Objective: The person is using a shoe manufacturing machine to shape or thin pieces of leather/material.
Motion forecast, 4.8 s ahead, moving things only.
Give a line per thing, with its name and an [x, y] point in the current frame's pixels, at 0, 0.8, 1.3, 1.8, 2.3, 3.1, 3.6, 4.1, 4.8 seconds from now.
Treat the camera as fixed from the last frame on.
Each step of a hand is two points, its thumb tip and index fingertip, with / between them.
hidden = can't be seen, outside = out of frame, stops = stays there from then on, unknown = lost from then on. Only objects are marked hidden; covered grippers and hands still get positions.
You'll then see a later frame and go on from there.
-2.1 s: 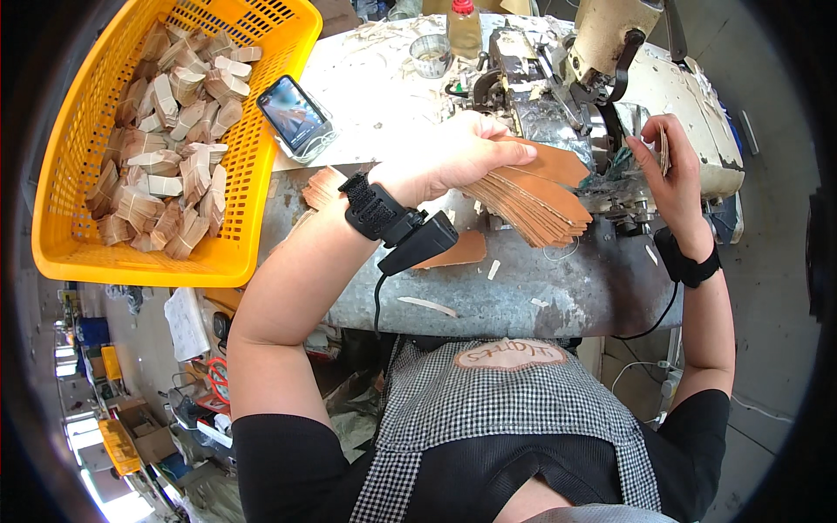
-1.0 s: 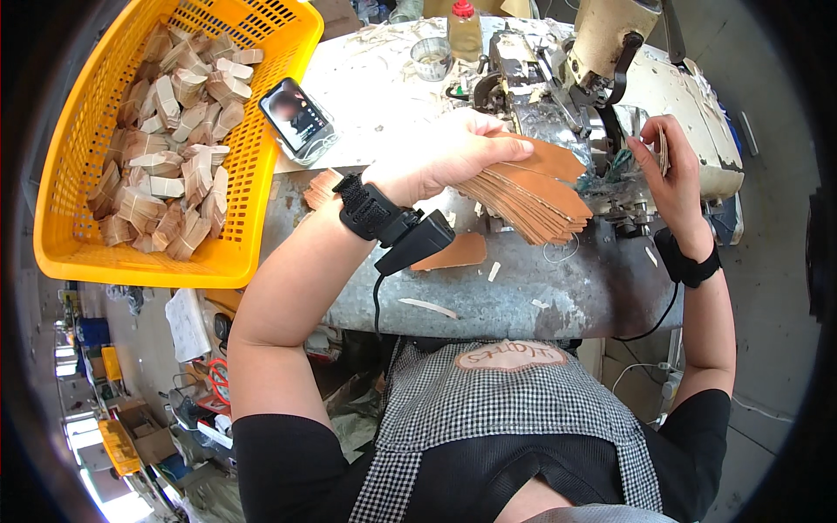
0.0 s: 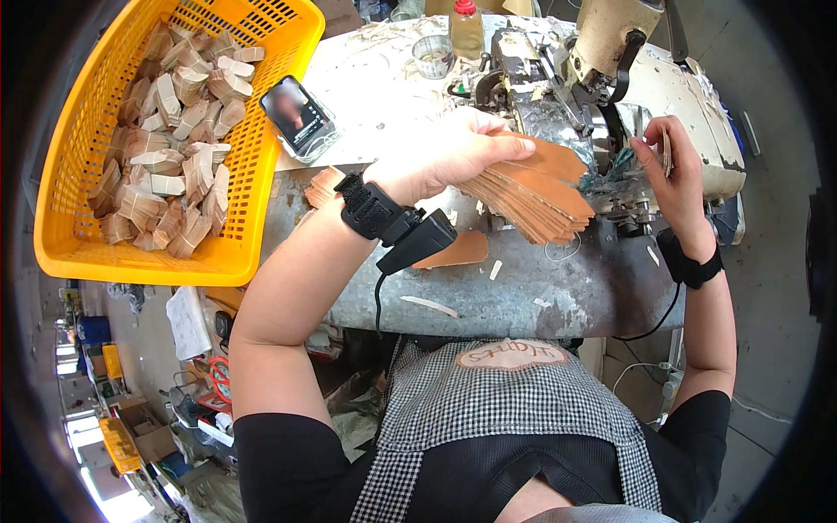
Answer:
stack of tan leather strips: [530, 192] [531, 185] [528, 182] [525, 177] [553, 183] [540, 188] [540, 190] [540, 185] [541, 181]
small bunch of leather strips: [666, 151] [668, 151] [666, 150] [664, 150] [643, 146] [662, 149] stops
left hand: [531, 152]/[524, 156] [531, 143]/[526, 150] [532, 134]/[531, 148] [521, 130]/[517, 146] [550, 137]/[539, 147] [538, 148]/[532, 157] [539, 151]/[530, 158] [537, 144]/[528, 153] [535, 140]/[525, 151]

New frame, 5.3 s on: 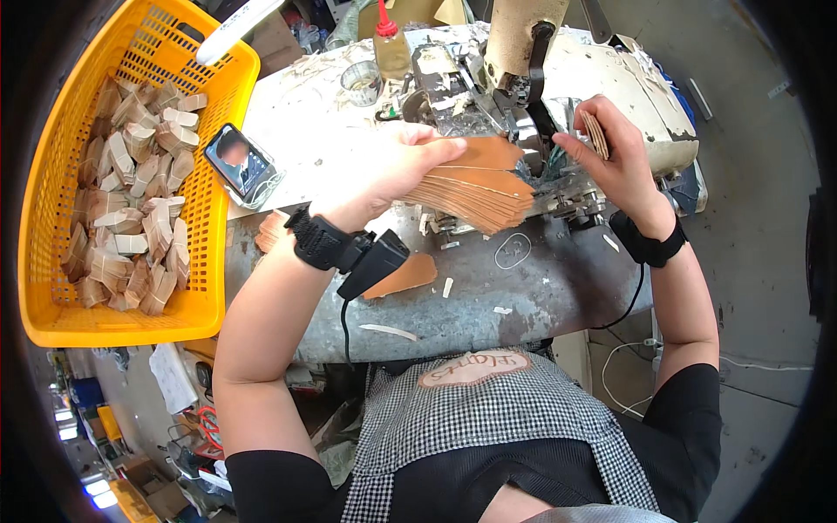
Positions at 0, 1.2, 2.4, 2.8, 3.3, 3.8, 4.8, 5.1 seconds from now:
stack of tan leather strips: [472, 186] [476, 186] [468, 192] [497, 199] [497, 196] [497, 195] [475, 192] [475, 193]
small bunch of leather strips: [595, 135] [591, 132] [590, 133] [565, 151] [567, 148] [573, 143] [588, 137] [589, 137]
left hand: [467, 147]/[458, 160] [473, 149]/[460, 158] [464, 151]/[451, 163] [487, 157]/[468, 169] [488, 158]/[464, 168] [487, 157]/[465, 162] [474, 151]/[460, 157] [475, 153]/[463, 160]
right hand: [560, 140]/[577, 118] [555, 146]/[569, 116] [560, 139]/[576, 120] [543, 163]/[553, 126] [546, 163]/[556, 121] [554, 160]/[555, 122] [563, 146]/[572, 115] [564, 147]/[573, 115]

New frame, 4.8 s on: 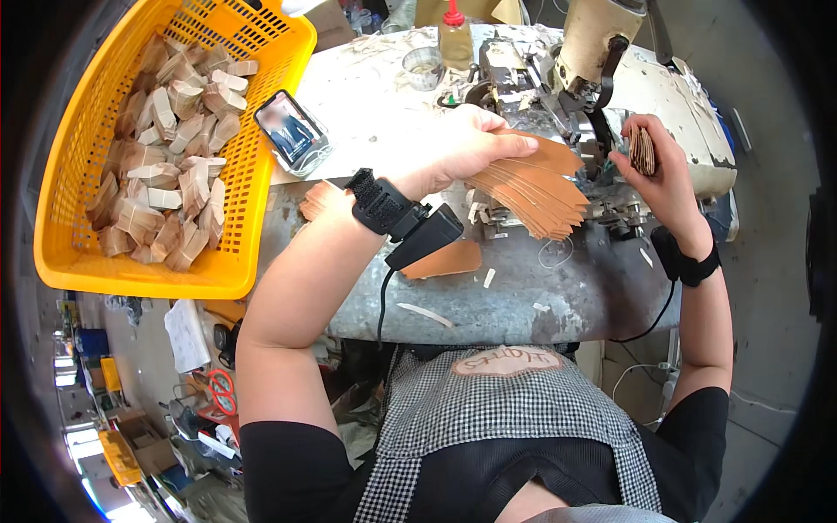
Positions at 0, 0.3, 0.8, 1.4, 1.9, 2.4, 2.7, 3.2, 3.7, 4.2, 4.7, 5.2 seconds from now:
stack of tan leather strips: [531, 187] [531, 188] [528, 187] [546, 190] [550, 190] [524, 187] [533, 181] [530, 182] [536, 185] [529, 172] [528, 175] [528, 181]
small bunch of leather strips: [641, 150] [642, 151] [644, 153] [616, 159] [629, 152] [644, 148] [641, 148] [638, 149] [633, 151] [639, 152] [646, 148] [627, 159]
left hand: [537, 148]/[520, 151] [538, 149]/[522, 155] [530, 152]/[515, 159] [549, 154]/[527, 161] [553, 153]/[522, 151] [531, 152]/[516, 156] [543, 146]/[523, 153] [539, 151]/[522, 154] [540, 151]/[522, 152] [528, 141]/[521, 141] [528, 155]/[519, 160] [539, 153]/[524, 163]
right hand: [617, 156]/[629, 127] [618, 157]/[630, 128] [618, 159]/[631, 130] [598, 173]/[607, 135] [603, 168]/[616, 132] [615, 158]/[633, 129] [611, 159]/[627, 131] [606, 170]/[625, 129] [608, 168]/[626, 130] [614, 164]/[632, 128] [618, 159]/[637, 125] [607, 173]/[616, 135]

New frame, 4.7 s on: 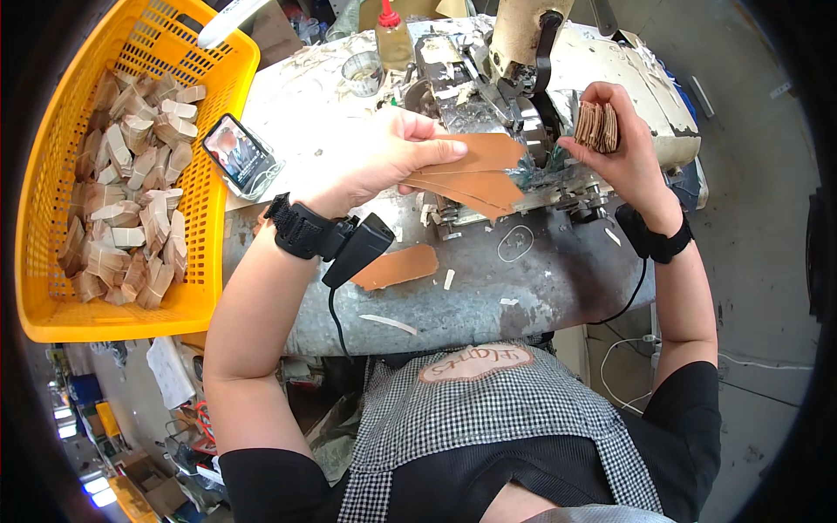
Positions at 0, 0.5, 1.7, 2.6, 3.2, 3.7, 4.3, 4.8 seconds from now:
stack of tan leather strips: [471, 171] [472, 177] [485, 157] [486, 145] [638, 211] [593, 270] [549, 289] [570, 270]
small bunch of leather strips: [596, 127] [577, 140] [587, 132] [590, 132] hidden hidden hidden hidden
left hand: [468, 151]/[461, 157] [481, 147]/[467, 159] [485, 145]/[477, 143] [481, 134]/[466, 133] [585, 289]/[592, 256] [558, 307]/[587, 264] [519, 305]/[546, 272] [418, 183]/[423, 155]
right hand: [568, 142]/[585, 104] [557, 158]/[563, 117] [570, 148]/[576, 109] [571, 152]/[574, 112] [656, 203]/[619, 142] [592, 257]/[581, 243] [543, 314]/[558, 263] [580, 296]/[589, 269]

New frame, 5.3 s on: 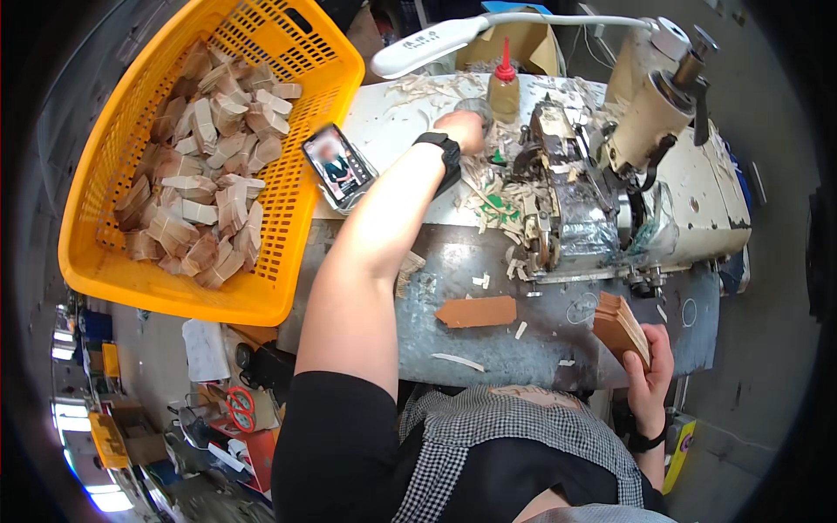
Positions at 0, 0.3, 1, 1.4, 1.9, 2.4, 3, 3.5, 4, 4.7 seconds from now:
stack of tan leather strips: [621, 331] [623, 314] [605, 280] [557, 262] [570, 257] [573, 257] [579, 259] [570, 263] [569, 268] [567, 271]
small bunch of leather strips: hidden hidden hidden hidden [659, 233] [644, 225] [646, 226] [677, 229] stops
left hand: [468, 141]/[479, 127] [502, 145]/[501, 133] [592, 268]/[593, 259] [561, 221]/[547, 233] [580, 222]/[564, 231] [582, 224]/[570, 234] [589, 222]/[576, 233] [574, 224]/[563, 234] [572, 226]/[561, 237] [570, 231]/[556, 241]
right hand: [626, 354]/[636, 332] [631, 337]/[639, 314] [621, 275]/[624, 258] [664, 250]/[671, 242] [646, 223]/[650, 198] [626, 226]/[645, 213] [625, 229]/[648, 211] [646, 218]/[663, 209] stops

